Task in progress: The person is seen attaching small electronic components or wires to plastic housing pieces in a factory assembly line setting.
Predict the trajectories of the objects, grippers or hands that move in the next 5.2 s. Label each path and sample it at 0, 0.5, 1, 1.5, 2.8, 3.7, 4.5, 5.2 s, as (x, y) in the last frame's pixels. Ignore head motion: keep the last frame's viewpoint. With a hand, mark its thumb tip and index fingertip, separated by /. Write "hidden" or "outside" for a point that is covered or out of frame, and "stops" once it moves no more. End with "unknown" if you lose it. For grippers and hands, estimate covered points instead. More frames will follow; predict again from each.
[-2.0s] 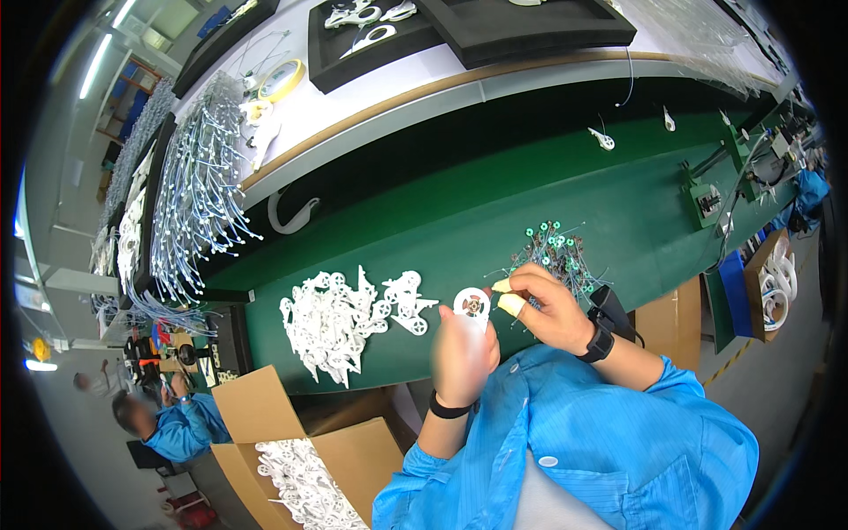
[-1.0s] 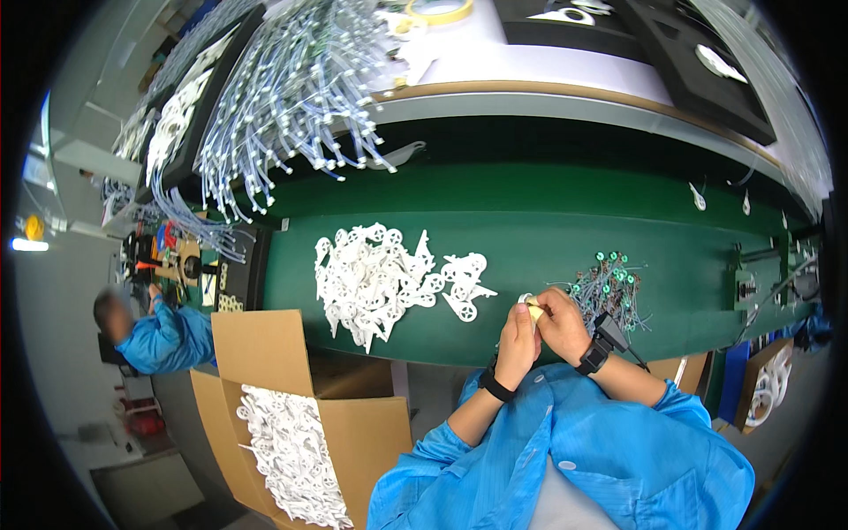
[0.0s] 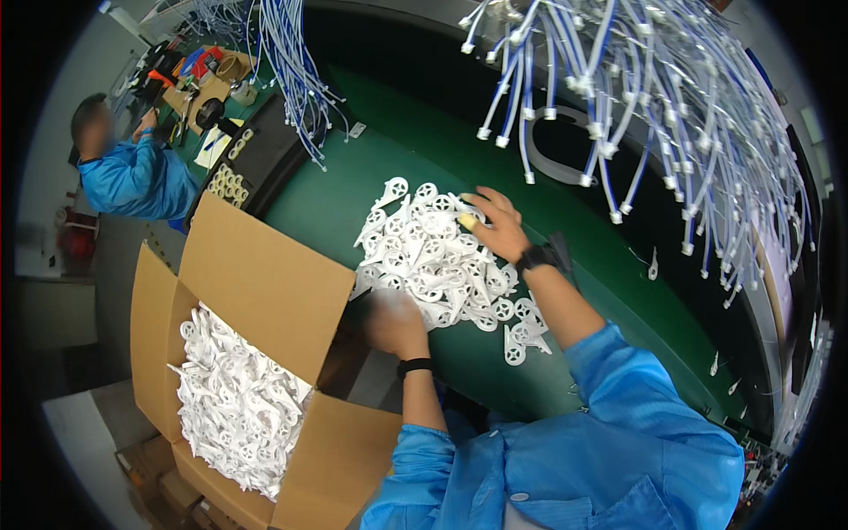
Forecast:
bunch of white plastic housings: (450, 272) (492, 307) (509, 317) (526, 327) stops
white plastic housing: hidden hidden hidden hidden (551, 402) (596, 389) (558, 386) (644, 427)
small round circuit board with wire: hidden hidden hidden hidden hidden (619, 371) (622, 358) (672, 461)
left hand: (407, 300)/(376, 300) (473, 312)/(441, 299) (473, 350)/(442, 336) (501, 357)/(497, 342) (556, 408)/(552, 400) (594, 405)/(596, 392) (559, 404)/(560, 386) (633, 448)/(649, 423)
right hand: (468, 224)/(468, 199) (503, 287)/(501, 264) (554, 322)/(553, 299) (621, 380)/(625, 371) (605, 351)/(607, 359) (621, 373)/(624, 371) (622, 359)/(624, 352) (662, 464)/(676, 463)

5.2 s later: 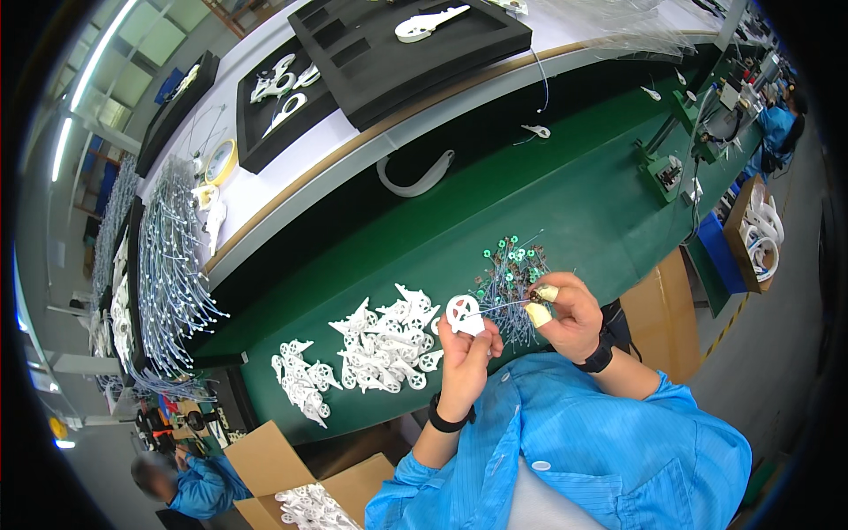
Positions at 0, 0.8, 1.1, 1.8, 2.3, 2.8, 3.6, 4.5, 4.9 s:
white plastic housing: (465, 315) (499, 341) (480, 337) (493, 330) (475, 344) (428, 354) (356, 339) (445, 184) (445, 184)
small round circuit board with wire: (535, 297) (504, 321) (492, 322) (495, 319) (490, 321) (469, 316) (443, 325) (398, 215) (398, 215)
white plastic housing: hidden hidden hidden hidden hidden hidden (433, 327) (456, 328) (470, 323)
left hand: (486, 335)/(465, 308) (493, 339)/(482, 307) (490, 337)/(479, 305) (501, 335)/(493, 305) (499, 334)/(483, 309) (452, 329)/(482, 336) (444, 329)/(464, 333) (460, 335)/(437, 324) (471, 334)/(456, 319)
right hand: (532, 310)/(540, 292) (508, 337)/(505, 322) (510, 330)/(499, 319) (509, 323)/(506, 315) (505, 320)/(496, 315) (504, 320)/(489, 302) (459, 322)/(457, 309) (480, 285)/(486, 278) (501, 275)/(499, 269)

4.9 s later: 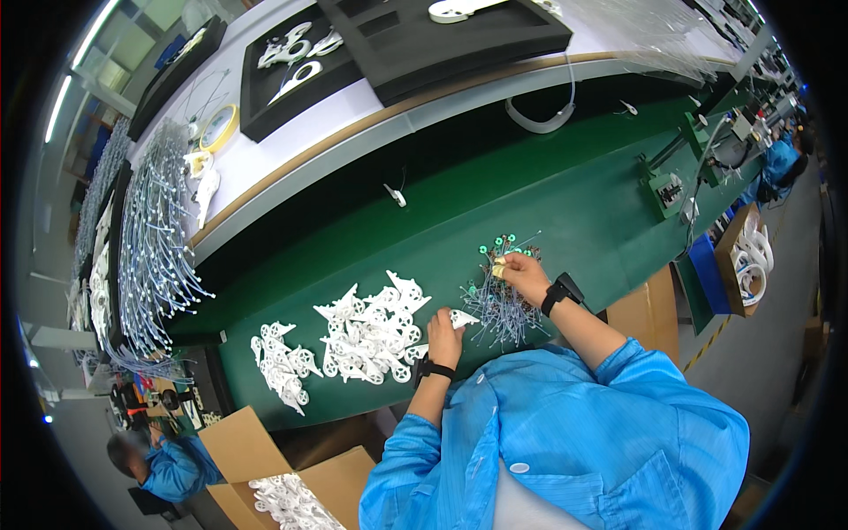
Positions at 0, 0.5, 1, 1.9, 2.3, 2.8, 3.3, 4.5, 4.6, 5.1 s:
white plastic housing: (458, 318) (445, 319) (438, 324) (471, 321) (468, 318) (461, 320) (449, 325) (432, 244) (427, 228) (427, 228)
small round circuit board with wire: (498, 264) (533, 288) (531, 319) (484, 323) (479, 319) (468, 321) (448, 321) (435, 238) (431, 225) (431, 225)
white plastic housing: hidden hidden hidden hidden hidden hidden hidden (389, 298) (392, 294) (404, 288)
left hand: (459, 329)/(445, 313) (445, 318)/(443, 311) (414, 324)/(437, 303) (471, 340)/(460, 302) (470, 337)/(456, 301) (472, 328)/(462, 305) (420, 327)/(460, 327) (417, 309)/(404, 297) (418, 304)/(404, 289) (424, 303)/(413, 288)
right hand: (496, 272)/(494, 266) (532, 297)/(528, 280) (534, 324)/(528, 301) (482, 330)/(483, 316) (484, 321)/(483, 311) (478, 312)/(473, 309) (482, 314)/(474, 302) (457, 243)/(467, 230) (477, 240)/(485, 230) (501, 266)/(503, 257)

